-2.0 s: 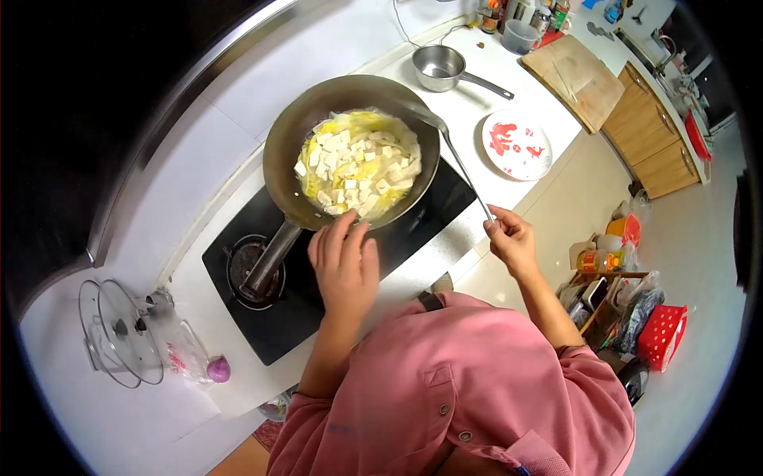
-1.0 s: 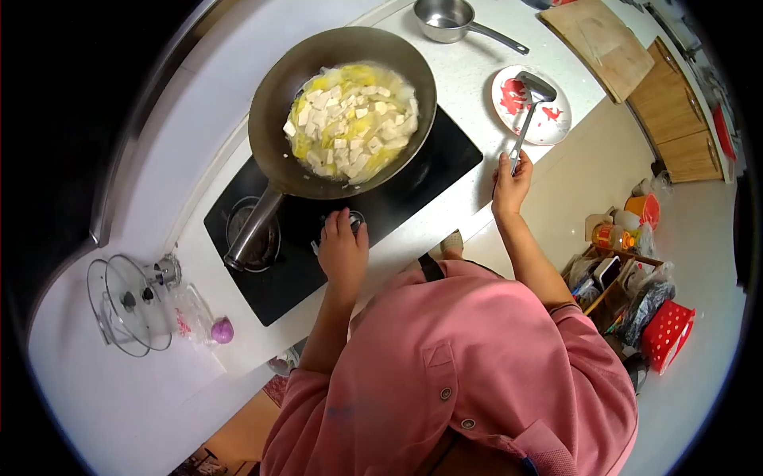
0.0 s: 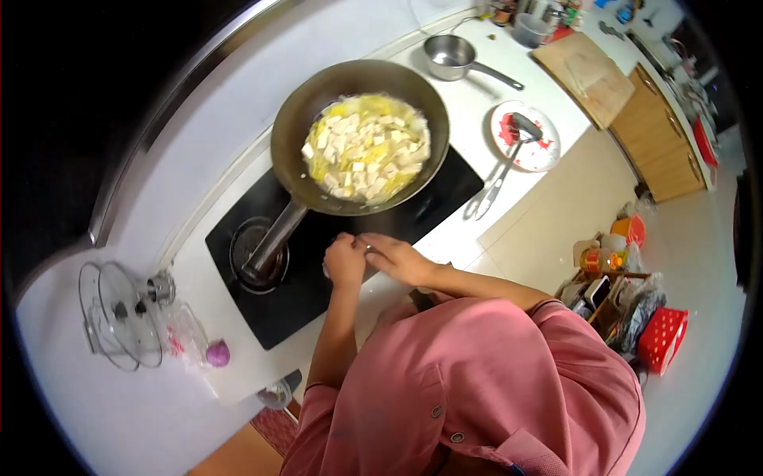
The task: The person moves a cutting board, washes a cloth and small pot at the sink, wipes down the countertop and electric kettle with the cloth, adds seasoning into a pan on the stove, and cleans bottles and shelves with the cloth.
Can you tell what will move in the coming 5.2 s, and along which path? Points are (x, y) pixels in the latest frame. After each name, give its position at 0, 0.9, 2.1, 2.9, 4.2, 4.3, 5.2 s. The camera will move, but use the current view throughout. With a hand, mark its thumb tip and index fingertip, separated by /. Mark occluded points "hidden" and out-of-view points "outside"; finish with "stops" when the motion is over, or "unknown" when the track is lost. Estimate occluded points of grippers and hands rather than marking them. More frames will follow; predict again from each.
green onion stalk: (575, 81) (575, 81) (575, 81) (572, 68) (538, 89) stops
left hand: (361, 238)/(353, 244) (410, 257)/(411, 236) (607, 157)/(608, 141) (574, 82)/(571, 78) (560, 81)/(550, 69) (565, 73)/(556, 61) (573, 62)/(568, 50)
right hand: (370, 257)/(364, 237) (413, 259)/(418, 236) (614, 154)/(606, 148) (576, 77)/(570, 74) (559, 69)/(549, 73) (568, 60)/(556, 62) (619, 97)/(617, 96)

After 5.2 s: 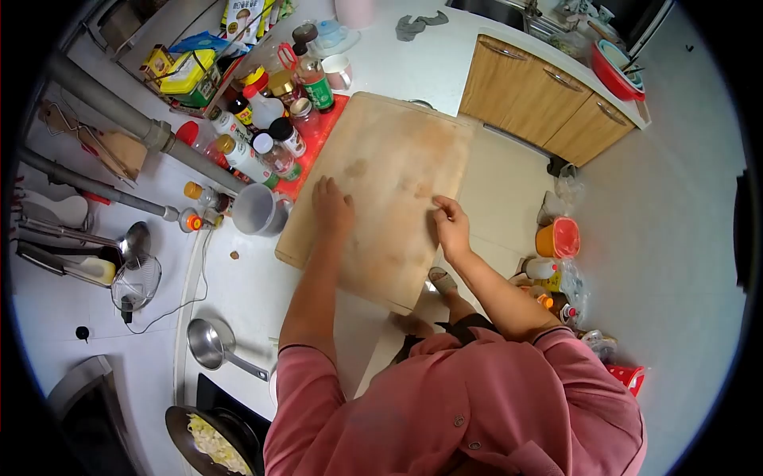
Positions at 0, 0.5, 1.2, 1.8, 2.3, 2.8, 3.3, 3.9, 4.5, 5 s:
wooden cutting board: (377, 196) (388, 192) (549, 131) (617, 122) (673, 106) (694, 87) (690, 74) (690, 65) (689, 77) (680, 77)
left hand: (344, 195)/(330, 179) (345, 191)/(314, 175) (505, 133)/(480, 137) (580, 138)/(570, 125) (641, 107)/(636, 105) (670, 88)/(667, 94) (669, 73)/(668, 84) (669, 68)/(670, 76) (665, 91)/(664, 92) (641, 49)/(642, 36)
right hand: (435, 210)/(435, 198) (431, 220)/(429, 224) (596, 177)/(588, 179) (648, 172)/(647, 181) (692, 140)/(697, 145) unknown

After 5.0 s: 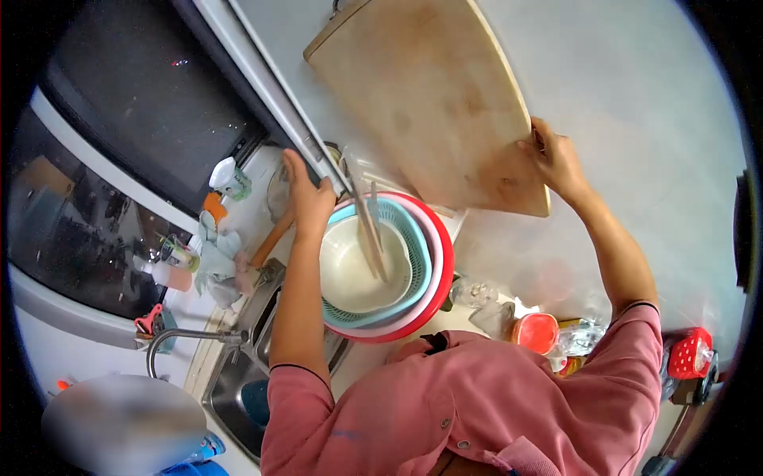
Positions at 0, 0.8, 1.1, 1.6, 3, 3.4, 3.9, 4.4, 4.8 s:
wooden cutting board: (439, 101) (407, 111) (410, 121) stops
hinged window sash: (256, 83) (298, 105) (295, 128) stops
clear plastic bag of vegetable scraps: (302, 317) (302, 317) (302, 317) (302, 317) (302, 317) (302, 317) (302, 317) (295, 308) (286, 334)
small vegetable scrap: hidden hidden hidden hidden hidden hidden (313, 346) (288, 317) hidden
left hand: (322, 176)/(285, 149) (338, 207)/(326, 184) (364, 245)/(349, 227) (394, 275)/(378, 255) (309, 441)/(303, 435) (301, 409)/(298, 402) (294, 387)/(291, 380) (315, 338)/(314, 330) (285, 378)/(285, 368)
right hand: (527, 148)/(527, 123) (475, 162)/(477, 138) (482, 212)/(490, 220) (456, 268)/(456, 263) (319, 323)/(314, 315) (313, 345)/(311, 343) (316, 347)/(317, 344) (295, 324)/(296, 321) (305, 334)/(307, 327)

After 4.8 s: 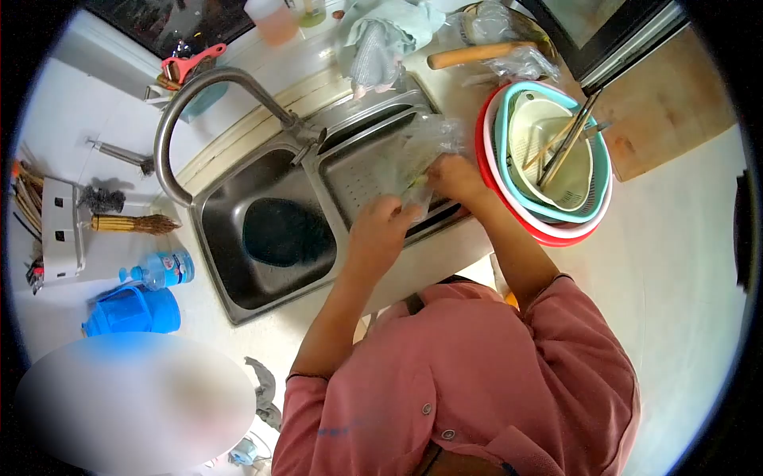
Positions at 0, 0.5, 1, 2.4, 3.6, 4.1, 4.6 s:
clear plastic bag of vegetable scraps: (420, 164) (408, 182) (408, 194) (415, 172) stops
gray cleaning cloth: (263, 393) (263, 393) (263, 393) (291, 375) (310, 422) (228, 315) (253, 365)
left hand: (401, 222)/(415, 209) (370, 249)/(376, 247) (364, 265)/(382, 244) (301, 387)/(275, 392) (317, 437)/(308, 433) (310, 413)/(301, 407) (302, 429)/(291, 425)
right hand: (430, 177)/(432, 170) (439, 172)/(433, 148) (415, 197)/(422, 191) (272, 377)/(277, 382) (323, 429)/(316, 432) (247, 332)/(244, 329) (255, 360)/(250, 360)

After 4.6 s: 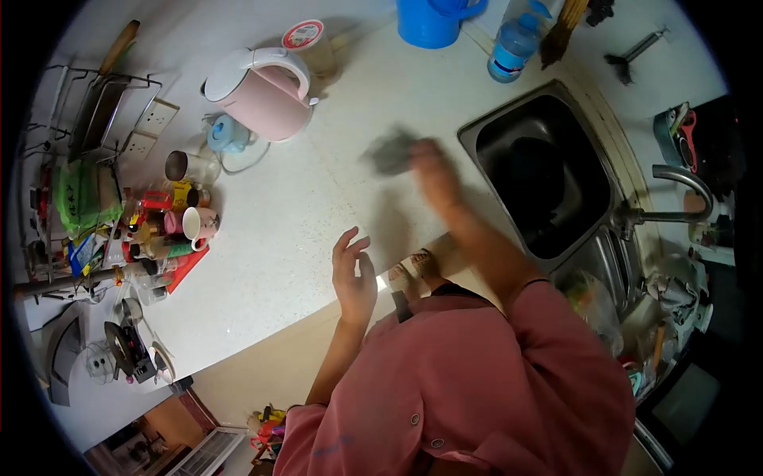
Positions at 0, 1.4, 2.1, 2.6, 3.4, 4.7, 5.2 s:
gray cleaning cloth: (391, 152) (687, 234) (680, 221) (693, 233) (680, 211) (672, 201) (664, 206)
metal faucet handle: (624, 224) (624, 224) (624, 224) (624, 224) (628, 225) (654, 239) (654, 239)
left hand: (362, 257)/(367, 244) (628, 158)/(624, 170) (608, 203)/(600, 204) (625, 188)/(612, 201) (630, 172)/(632, 162) (605, 157)/(613, 146) (591, 146)/(598, 141)
right hand: (416, 164)/(414, 156) (641, 204)/(642, 198) (631, 189)/(608, 183) (648, 198)/(629, 197) (620, 210)/(620, 212) (652, 175)/(642, 180) (635, 202)/(639, 192)

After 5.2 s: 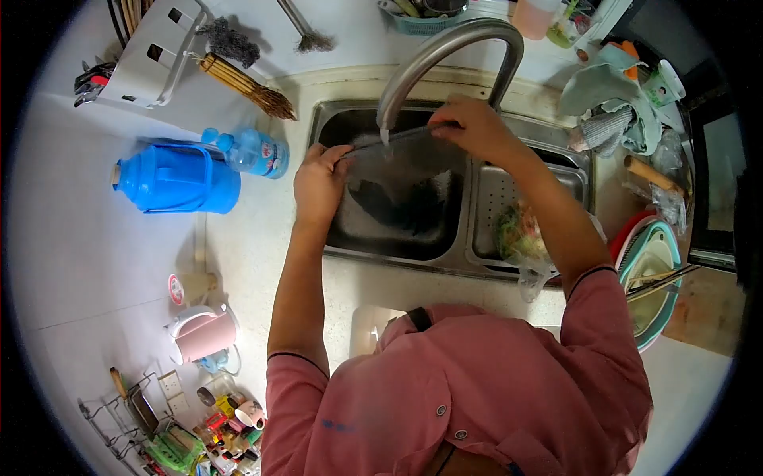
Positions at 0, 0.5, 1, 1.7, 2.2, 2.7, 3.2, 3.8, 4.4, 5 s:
gray cleaning cloth: (393, 173) (378, 164) (404, 155) (390, 147) (406, 203) (402, 199) (398, 194) (379, 195) (359, 214) (361, 227)
left hand: (344, 163)/(345, 150) (381, 155)/(378, 136) (395, 146)/(388, 119) (386, 144)/(377, 115) (399, 187)/(392, 172) (416, 197)/(413, 174) (399, 190)/(397, 184) (355, 164)/(366, 163) (340, 200)/(341, 178) (332, 231)/(323, 186)
right hand: (438, 137)/(433, 121) (425, 143)/(424, 138) (493, 160)/(494, 149) (469, 166)/(469, 162) (415, 178)/(399, 182) (411, 164)/(392, 166) (394, 175)/(380, 175) (378, 161)/(368, 176) (380, 197)/(363, 172) (392, 186)/(356, 165)

